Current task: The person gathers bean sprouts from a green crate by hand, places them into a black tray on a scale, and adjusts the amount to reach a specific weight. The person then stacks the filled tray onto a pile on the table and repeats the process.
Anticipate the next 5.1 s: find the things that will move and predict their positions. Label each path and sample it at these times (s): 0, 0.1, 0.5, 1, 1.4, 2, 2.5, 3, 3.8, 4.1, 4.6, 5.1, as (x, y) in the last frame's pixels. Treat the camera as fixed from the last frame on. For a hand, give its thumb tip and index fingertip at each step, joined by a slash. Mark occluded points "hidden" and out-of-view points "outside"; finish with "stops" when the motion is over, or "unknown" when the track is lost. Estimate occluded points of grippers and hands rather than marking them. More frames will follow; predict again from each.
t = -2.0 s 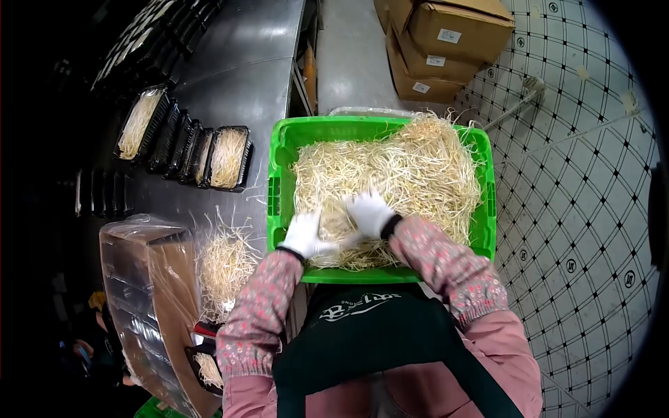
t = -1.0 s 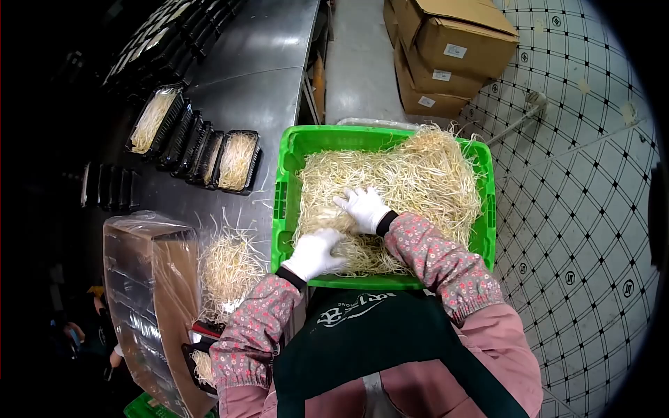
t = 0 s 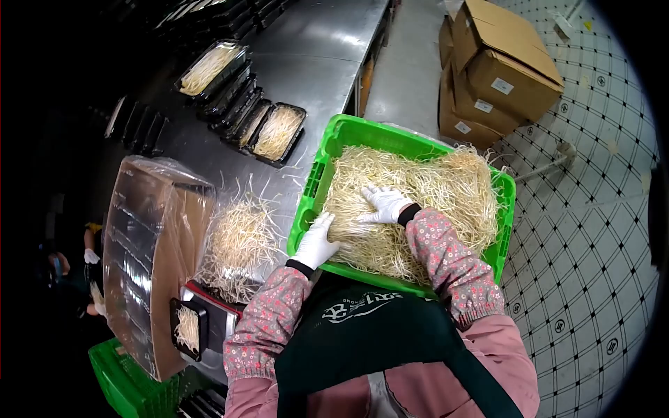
black tray of bean sprouts: (188, 328) (188, 328) (188, 328) (186, 331) (186, 333) (186, 326) (180, 333) (176, 345) (172, 348) (174, 336) (177, 340) (182, 332)
handful of bean sprouts: (352, 216) (348, 212) (356, 219) (308, 202) (171, 334) (183, 326) hidden hidden hidden hidden hidden hidden
left hand: (338, 244)/(332, 215) (329, 246)/(326, 224) (282, 289)/(279, 278) (174, 354)/(163, 351) (167, 353)/(160, 344) (182, 337)/(168, 330) (182, 337)/(170, 330) (166, 376)/(158, 369) (190, 366)/(166, 367) (196, 338)/(170, 331) (199, 336)/(172, 331) (201, 328)/(184, 324)
right hand: (360, 222)/(365, 188) (355, 221)/(362, 183) (352, 237)/(348, 208) (315, 222)/(304, 190) (174, 326)/(172, 326) (196, 321)/(169, 312) (168, 283)/(167, 275) (200, 233)/(200, 226) (173, 322)/(159, 320) (186, 339)/(171, 322) (176, 336)/(171, 324) (176, 332)/(179, 323)

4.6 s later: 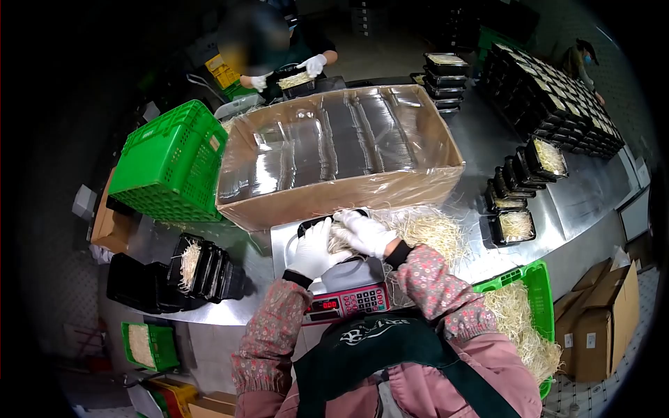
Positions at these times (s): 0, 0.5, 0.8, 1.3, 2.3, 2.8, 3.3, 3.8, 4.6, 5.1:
black tray of bean sprouts: (334, 234) (335, 232) (340, 237) (343, 234) (329, 238) (339, 237) (319, 256) (315, 259) (337, 244) (337, 245)
left hand: (348, 255)/(328, 219) (346, 249)/(336, 228) (348, 252)/(335, 221) (345, 258)/(339, 219) (329, 259)/(302, 216) (326, 232)/(314, 209) (321, 250)/(317, 237) (333, 275)/(315, 238) (353, 260)/(339, 228) (325, 242)/(304, 214)
right hand: (338, 231)/(338, 216) (330, 224)/(333, 221) (363, 203)/(355, 193) (369, 236)/(369, 207) (349, 253)/(334, 214) (352, 226)/(352, 198) (374, 189)/(379, 172) (383, 213)/(386, 214) (402, 184)/(409, 185) (410, 144)/(412, 141)

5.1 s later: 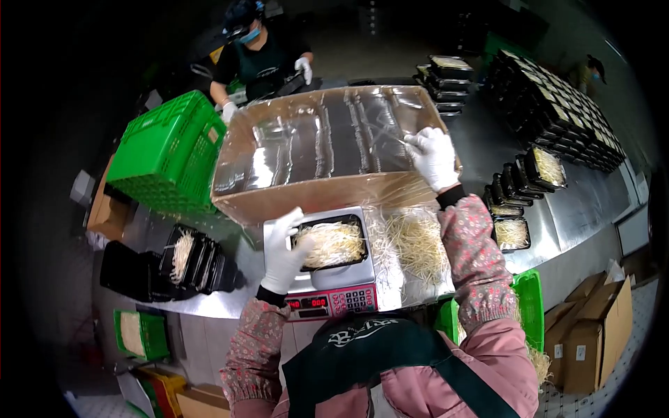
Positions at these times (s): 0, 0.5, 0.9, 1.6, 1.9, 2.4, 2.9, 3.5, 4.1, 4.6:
black tray of bean sprouts: (328, 242) (328, 242) (329, 242) (330, 247) (345, 239) (485, 240) (527, 232) stops
black tray of bean sprouts: (181, 256) (181, 256) (181, 256) (181, 256) (181, 256) (181, 256) (181, 256) (171, 239) (335, 243) (348, 239)
clear plastic lid: (395, 149) (320, 245) (328, 241) (329, 246) (346, 238) (486, 238) (528, 232) stops
left hand: (315, 240)/(296, 210) (301, 245)/(293, 220) (294, 226)/(292, 220) (304, 270)/(301, 268) (316, 263)/(309, 266) (381, 247)/(379, 227) (271, 241)/(255, 226) (170, 266)/(169, 258) (323, 269)/(331, 251) (461, 327)/(482, 306)
right hand: (407, 146)/(409, 143) (365, 215)/(361, 190) (350, 214)/(351, 208) (362, 253)/(371, 249) (377, 257)/(387, 256) (500, 247)/(503, 244) (523, 251)/(515, 250) (467, 242)/(465, 235) (536, 396)/(539, 392) (460, 358)/(489, 346)

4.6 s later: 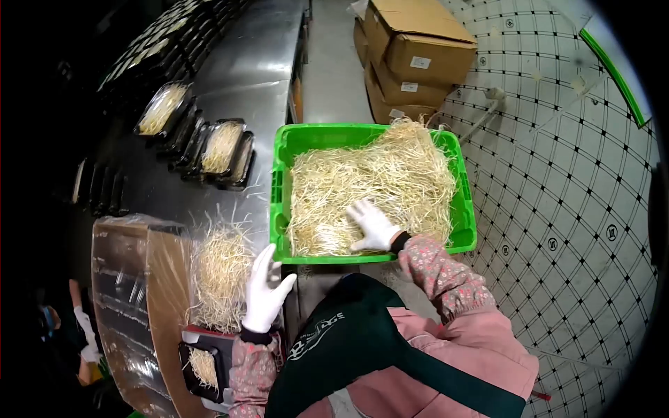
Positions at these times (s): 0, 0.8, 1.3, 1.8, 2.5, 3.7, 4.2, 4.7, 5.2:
handful of bean sprouts: hidden (401, 140) (337, 203) (353, 194) (336, 201) (312, 224) (327, 197) (180, 371) (197, 375)
left hand: (291, 278)/(272, 247) (338, 253)/(331, 209) (333, 226)/(308, 183) (330, 221)/(327, 209) (331, 223)/(318, 180) (290, 255)/(284, 241) (238, 324)/(225, 315) (186, 412)/(179, 399) (197, 383)/(181, 382)
right hand: (354, 248)/(350, 208) (408, 157)/(418, 137) (361, 217)/(350, 176) (378, 184)/(379, 181) (357, 202)/(345, 178) (333, 237)/(320, 207) (336, 213)/(326, 188) (182, 352)/(166, 357) (205, 381)/(190, 376)

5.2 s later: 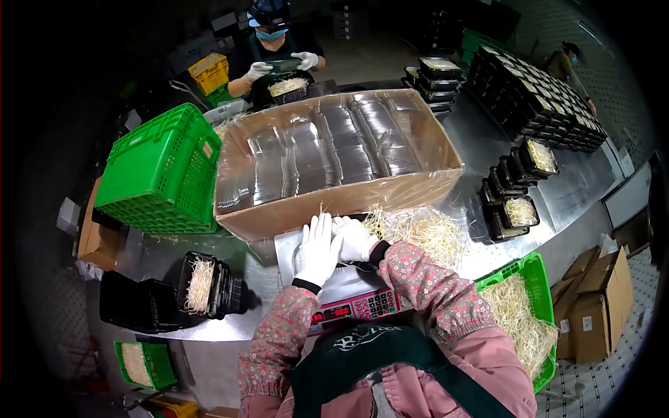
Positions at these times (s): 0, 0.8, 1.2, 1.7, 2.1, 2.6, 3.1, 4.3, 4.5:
black tray of bean sprouts: (340, 242) (355, 244) (353, 246) (356, 247) (354, 245) (360, 246) (351, 244) (364, 247) (364, 247)
handful of bean sprouts: (343, 236) (364, 241) hidden hidden hidden hidden hidden hidden hidden
left hand: (338, 239)/(328, 217) (344, 247)/(342, 231) (285, 247)/(275, 232) (375, 266)/(360, 228) (375, 257)/(358, 225) (362, 275)/(340, 225) (359, 252)/(353, 227) (300, 229)/(301, 215) (333, 266)/(331, 255)
right hand: (334, 244)/(332, 226) (408, 220)/(412, 216) (445, 229)/(445, 228) (432, 223)/(431, 216) (387, 252)/(384, 218) (438, 223)/(440, 221) (344, 251)/(358, 223) (382, 243)/(372, 234) (403, 232)/(398, 199)

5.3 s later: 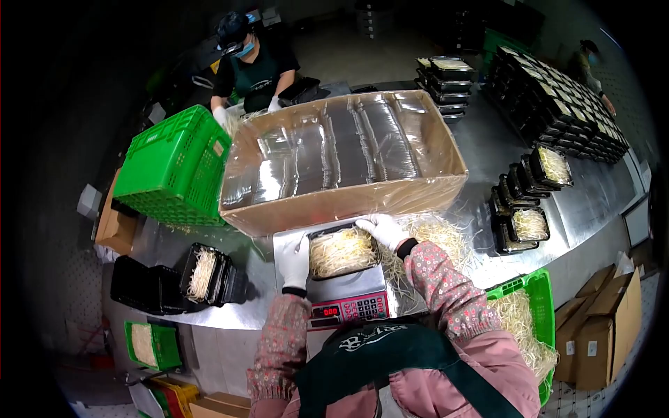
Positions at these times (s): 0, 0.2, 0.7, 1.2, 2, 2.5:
black tray of bean sprouts: (342, 251) (345, 256) (345, 256) (422, 284) (543, 216) (543, 216)
clear plastic lid: (342, 250) (347, 255) (349, 256) (427, 284) (543, 215) (543, 215)
left hand: (304, 239)/(303, 240) (307, 249)/(313, 249) (319, 288)/(321, 279) (368, 275)/(364, 267) (406, 271)/(398, 246) (239, 271)/(205, 267)
right hand: (357, 223)/(357, 222) (356, 226)/(355, 226) (372, 259)/(382, 255) (432, 271)/(429, 258) (540, 236)/(538, 238) (461, 263)/(465, 253)

